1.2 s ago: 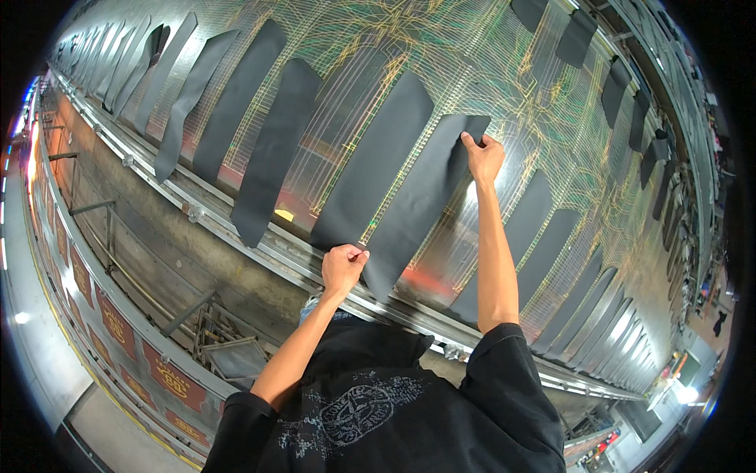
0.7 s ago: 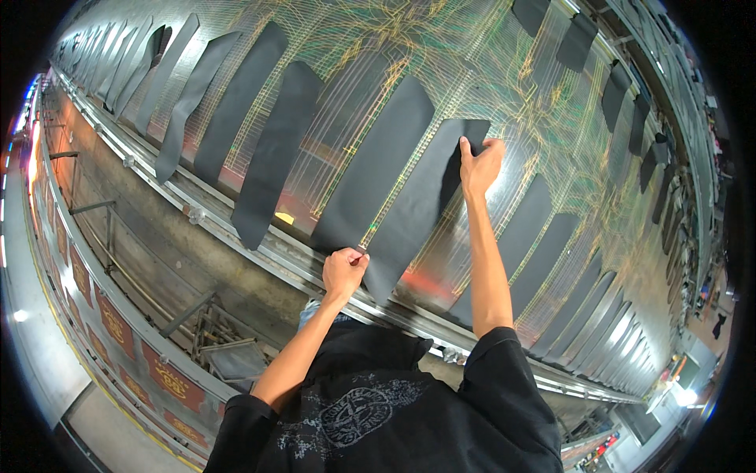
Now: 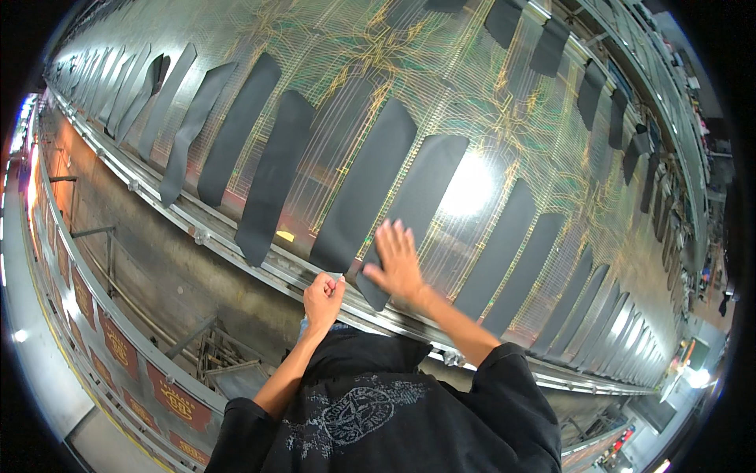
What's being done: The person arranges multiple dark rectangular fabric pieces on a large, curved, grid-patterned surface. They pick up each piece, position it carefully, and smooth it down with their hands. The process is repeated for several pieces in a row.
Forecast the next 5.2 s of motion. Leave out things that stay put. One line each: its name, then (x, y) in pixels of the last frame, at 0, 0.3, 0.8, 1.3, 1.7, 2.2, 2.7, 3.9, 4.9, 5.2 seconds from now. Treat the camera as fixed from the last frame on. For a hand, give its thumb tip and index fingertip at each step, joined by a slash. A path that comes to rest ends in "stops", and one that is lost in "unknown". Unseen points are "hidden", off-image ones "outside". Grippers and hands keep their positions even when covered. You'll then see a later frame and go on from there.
dark gray fabric strip: (274, 175) (274, 175) (274, 175) (274, 175) (276, 172) (245, 181) (266, 136) (278, 150) stops
left hand: (343, 278)/(332, 290) (331, 269)/(322, 278) (268, 234)/(261, 244) (241, 232)/(240, 237) (271, 219)/(271, 222) (224, 253)/(227, 252) (234, 191)/(229, 207) (247, 207)/(245, 213) stops
right hand: (367, 266)/(382, 227) (357, 314)/(367, 283) (346, 286)/(363, 281) (308, 292)/(321, 299) (285, 242)/(295, 265) (332, 123)/(316, 127) (332, 66)/(350, 66) (334, 85)/(348, 93) stops

